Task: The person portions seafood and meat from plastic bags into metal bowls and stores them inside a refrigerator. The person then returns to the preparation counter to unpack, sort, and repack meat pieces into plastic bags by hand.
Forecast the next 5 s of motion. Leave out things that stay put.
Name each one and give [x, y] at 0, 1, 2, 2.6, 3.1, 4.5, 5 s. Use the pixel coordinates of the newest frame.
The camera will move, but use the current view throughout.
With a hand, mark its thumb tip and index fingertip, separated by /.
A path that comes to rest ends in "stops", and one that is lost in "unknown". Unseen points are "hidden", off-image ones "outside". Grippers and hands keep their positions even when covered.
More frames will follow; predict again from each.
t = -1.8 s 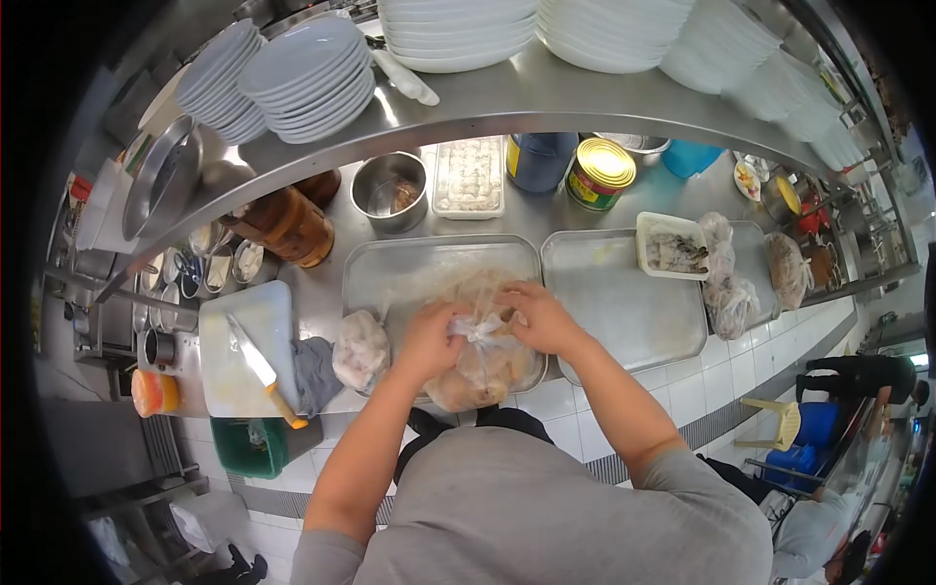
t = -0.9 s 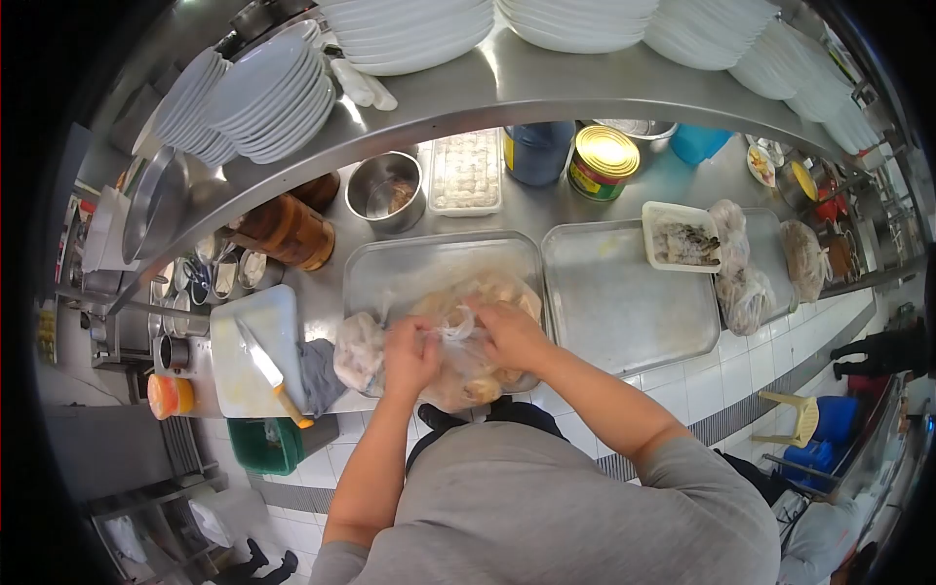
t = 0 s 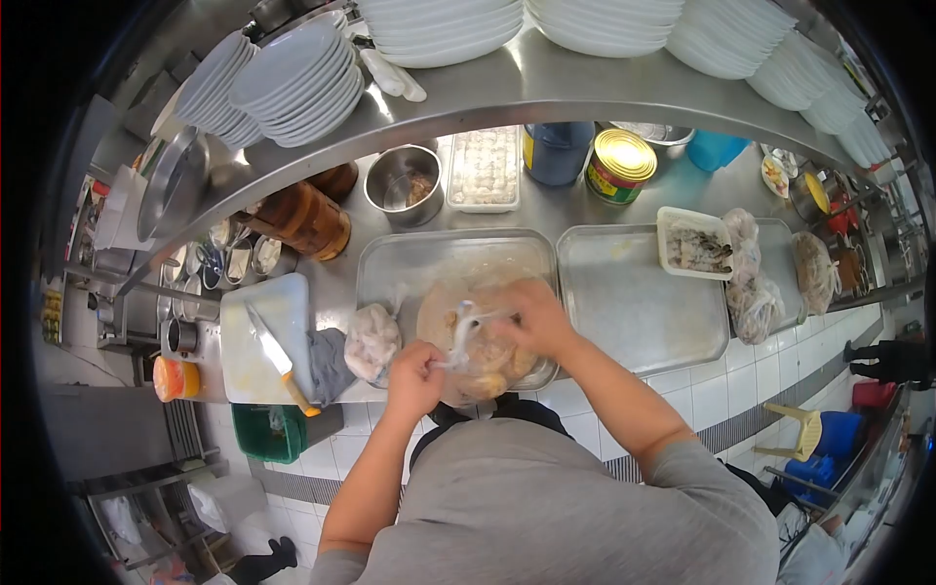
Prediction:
clear plastic chicken bag: [478, 336] [466, 328] [461, 286] [470, 258] [446, 217] [410, 287] [220, 435]
pile of raw chicken pieces: [483, 342] [474, 337] [461, 286] [433, 296] [465, 299] stops
left hand: [435, 363]/[438, 352] [406, 351]/[404, 345] [415, 300]/[411, 305] [464, 308]/[448, 288] [434, 271]/[429, 242] [419, 339]/[407, 318] [236, 453]/[222, 450]
right hand: [503, 308]/[505, 294] [555, 292]/[550, 283] [529, 257]/[532, 252] [444, 265]/[447, 263] [471, 230]/[466, 210] [426, 309]/[427, 292] [318, 422]/[304, 398]

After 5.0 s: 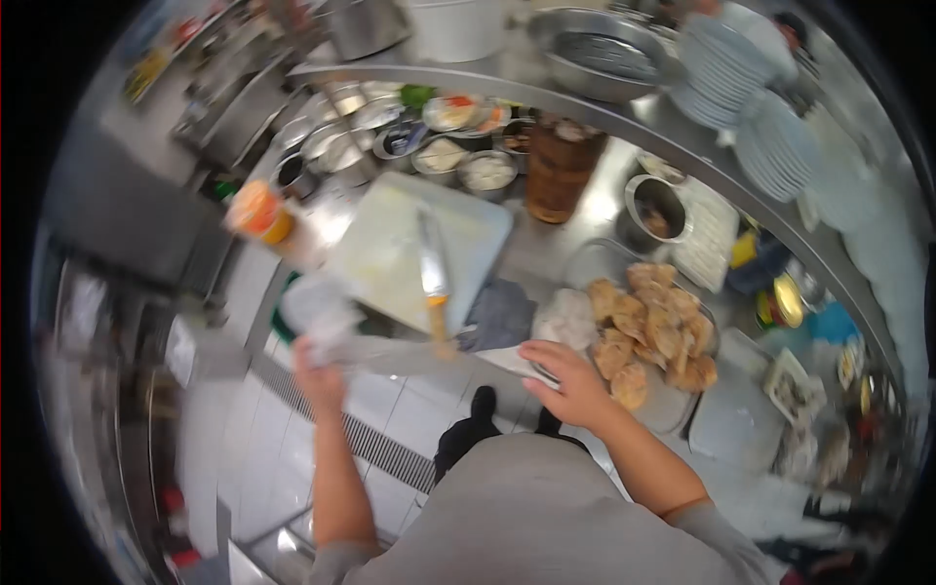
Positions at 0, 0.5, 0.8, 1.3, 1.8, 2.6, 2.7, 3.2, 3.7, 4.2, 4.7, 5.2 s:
clear plastic chicken bag: [325, 314] [350, 281] [331, 375] [281, 339] hidden hidden hidden hidden hidden hidden hidden hidden
pile of raw chicken pieces: [651, 331] [651, 331] [651, 331] [651, 331] [651, 331] [651, 331] [651, 331] [651, 331] [658, 325] [651, 329] [673, 337] [684, 341]
knife with yellow handle: [434, 281] [434, 281] [401, 280] [394, 272] [429, 242] stops
white tub of shrimp: [794, 388] [794, 388] [794, 388] [794, 388] [794, 388] [789, 388] [786, 388] [774, 393] stops
bag of grayish seafood: [799, 453] [799, 453] [799, 453] [799, 453] [799, 453] [799, 453] [799, 453] [799, 453] [788, 449] [809, 453] [761, 389] [693, 349]
left hand: [333, 346]/[315, 332] [331, 277]/[329, 262] [308, 374]/[318, 353] [278, 330]/[265, 317] [383, 425]/[386, 422] [476, 374]/[471, 368] [480, 391]/[475, 383] [549, 430]/[542, 429] [720, 374]/[726, 340] [687, 399]/[688, 366] [684, 397]/[687, 360] [657, 409]/[664, 367]
right hand: [531, 379]/[528, 347] [441, 356]/[429, 331] [372, 338]/[376, 317] [395, 333]/[389, 310] [562, 305]/[568, 275] [776, 394]/[773, 392] [774, 396]/[773, 393] [778, 424]/[786, 428] [796, 445]/[804, 452] [828, 459]/[826, 460] [791, 381]/[795, 376] [755, 352]/[770, 334]

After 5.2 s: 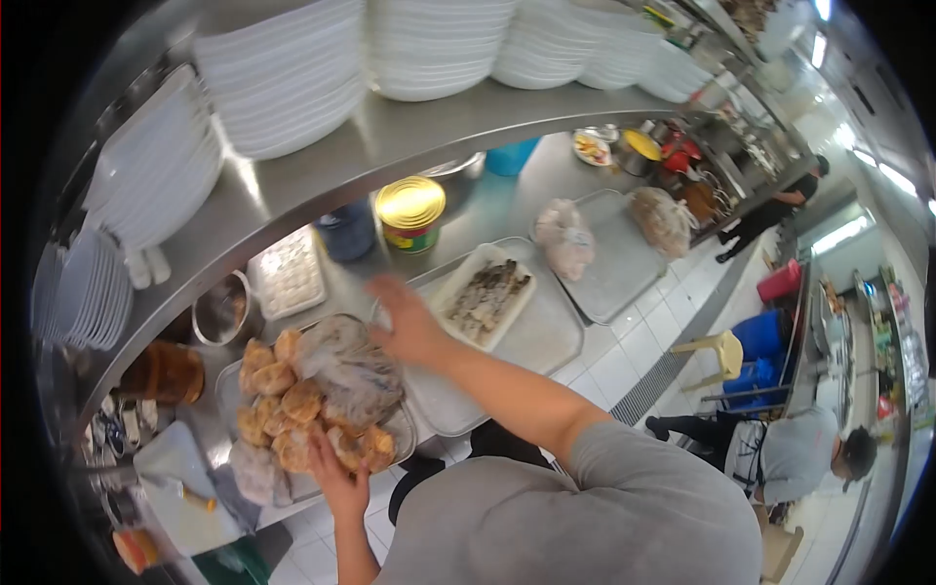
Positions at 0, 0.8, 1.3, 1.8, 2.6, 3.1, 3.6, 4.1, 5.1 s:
pile of raw chicken pieces: [300, 407] [386, 403] hidden hidden hidden hidden hidden hidden hidden
bag of pale pink meat: [565, 238] [572, 241] [697, 290] [741, 380] [759, 379] [764, 283] [781, 213] [775, 190] [787, 241]
left hand: [363, 460]/[322, 433] [483, 391]/[473, 363] [597, 291]/[601, 272] [677, 302]/[683, 292] [762, 269]/[765, 265] [748, 245]/[747, 240] [773, 200]/[776, 210] [767, 180]/[767, 185] [750, 206]/[745, 204]
right hand: [380, 322]/[377, 287] [581, 216]/[579, 212] [707, 284]/[707, 278] [753, 377]/[754, 373] [770, 375]/[769, 375] [768, 284]/[768, 282] [787, 213]/[787, 212] [782, 190]/[781, 185] [789, 240]/[788, 242]

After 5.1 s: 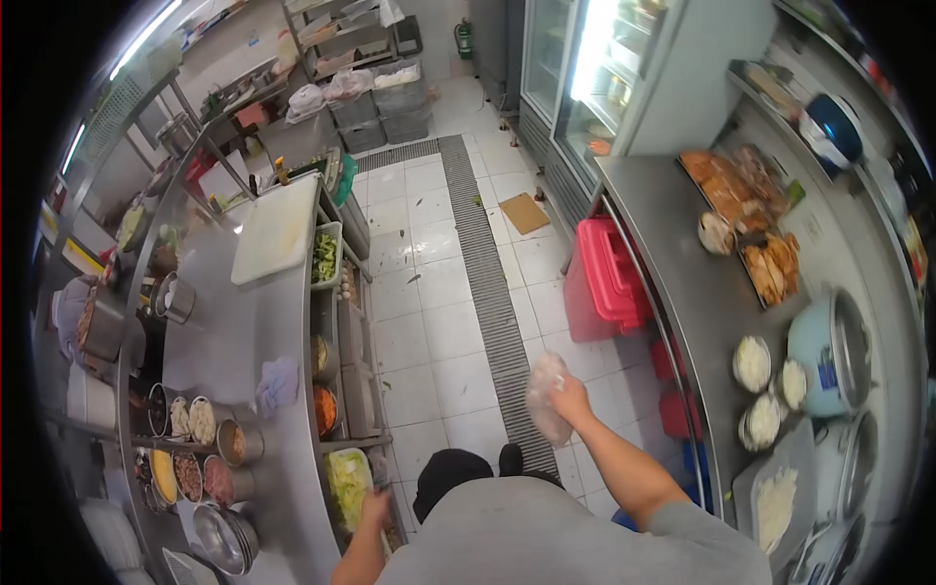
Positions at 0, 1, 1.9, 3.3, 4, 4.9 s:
bag of pale pink meat: [548, 396] [563, 230] [505, 79] [480, 39] [464, 33] [475, 14]
left hand: [391, 491]/[383, 486] [403, 231]/[398, 231] [420, 66]/[417, 66] outside [397, 2]/[398, 3] [381, 22]/[379, 24]
right hand: [551, 383]/[553, 378] [565, 223]/[569, 221] [509, 74]/[510, 75] [484, 37]/[484, 37] [464, 31]/[468, 34] [467, 17]/[470, 18]

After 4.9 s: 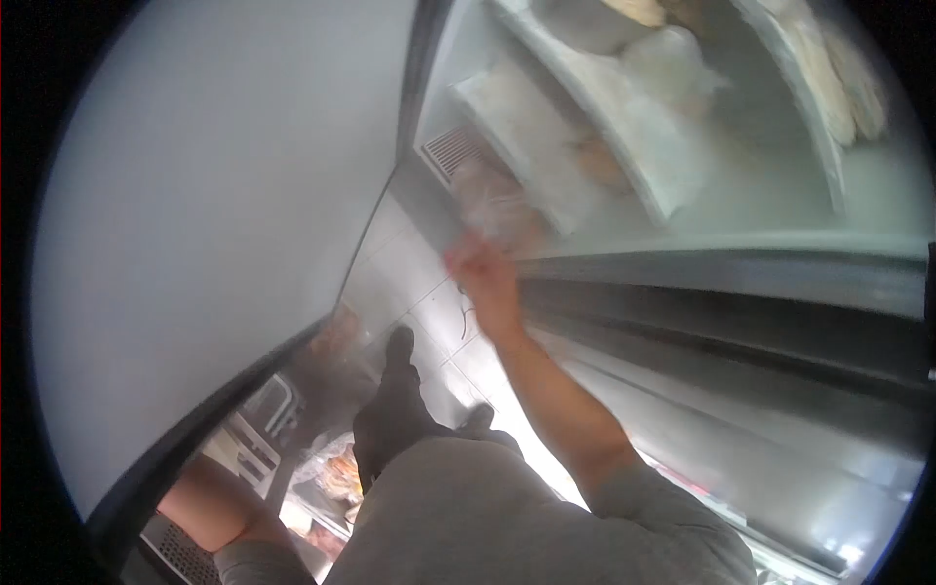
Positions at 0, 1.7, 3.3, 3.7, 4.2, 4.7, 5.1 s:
left hand: [126, 420]/[122, 411] [651, 519]/[653, 512] [658, 555]/[658, 552] [662, 557]/[660, 554] [671, 578]/[672, 575] [667, 572]/[666, 570] outside/[676, 584]
right hand: [466, 262]/[469, 241] outside outside outside outside outside outside

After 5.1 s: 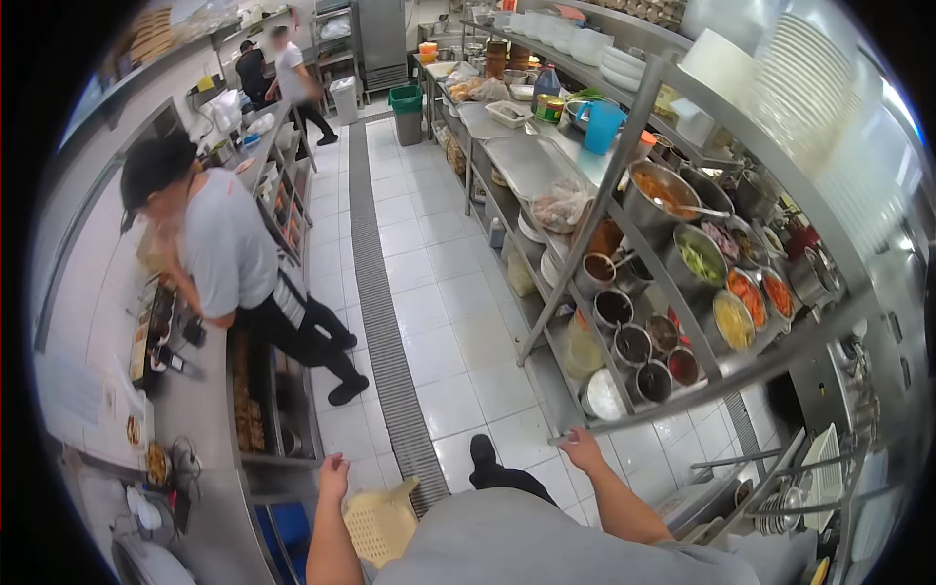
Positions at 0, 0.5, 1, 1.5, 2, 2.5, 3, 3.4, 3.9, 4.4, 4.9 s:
bag of brown meat: [562, 208] [565, 198] [578, 216] [547, 149] [497, 121] [494, 134] [495, 120] stops
deep round steel bowl: hidden [514, 79] [514, 79] [514, 79] [514, 79] [514, 79] [514, 78] [509, 66] [477, 80] [476, 103] [479, 90]
brown meat piece: hidden hidden hidden hidden hidden [506, 62] [513, 77] [509, 63] [469, 69] [504, 75] [529, 109]
left hand: [347, 461]/[344, 458] [373, 462]/[367, 466] [358, 234]/[356, 234] [334, 259]/[332, 262] [407, 100]/[406, 100] [459, 87]/[462, 86] [509, 84]/[511, 80] [502, 68]/[501, 66] [461, 80]/[464, 76] [459, 101]/[465, 97] [494, 112]/[502, 113]
right hand: [559, 441]/[571, 424] [559, 194]/[588, 191] [602, 197]/[608, 197] [569, 130]/[572, 129] [515, 106]/[520, 107] [502, 125]/[504, 127] [491, 114]/[503, 112] [483, 111]/[496, 108] [470, 76]/[476, 74] [502, 78]/[510, 80] [507, 111]/[514, 114]

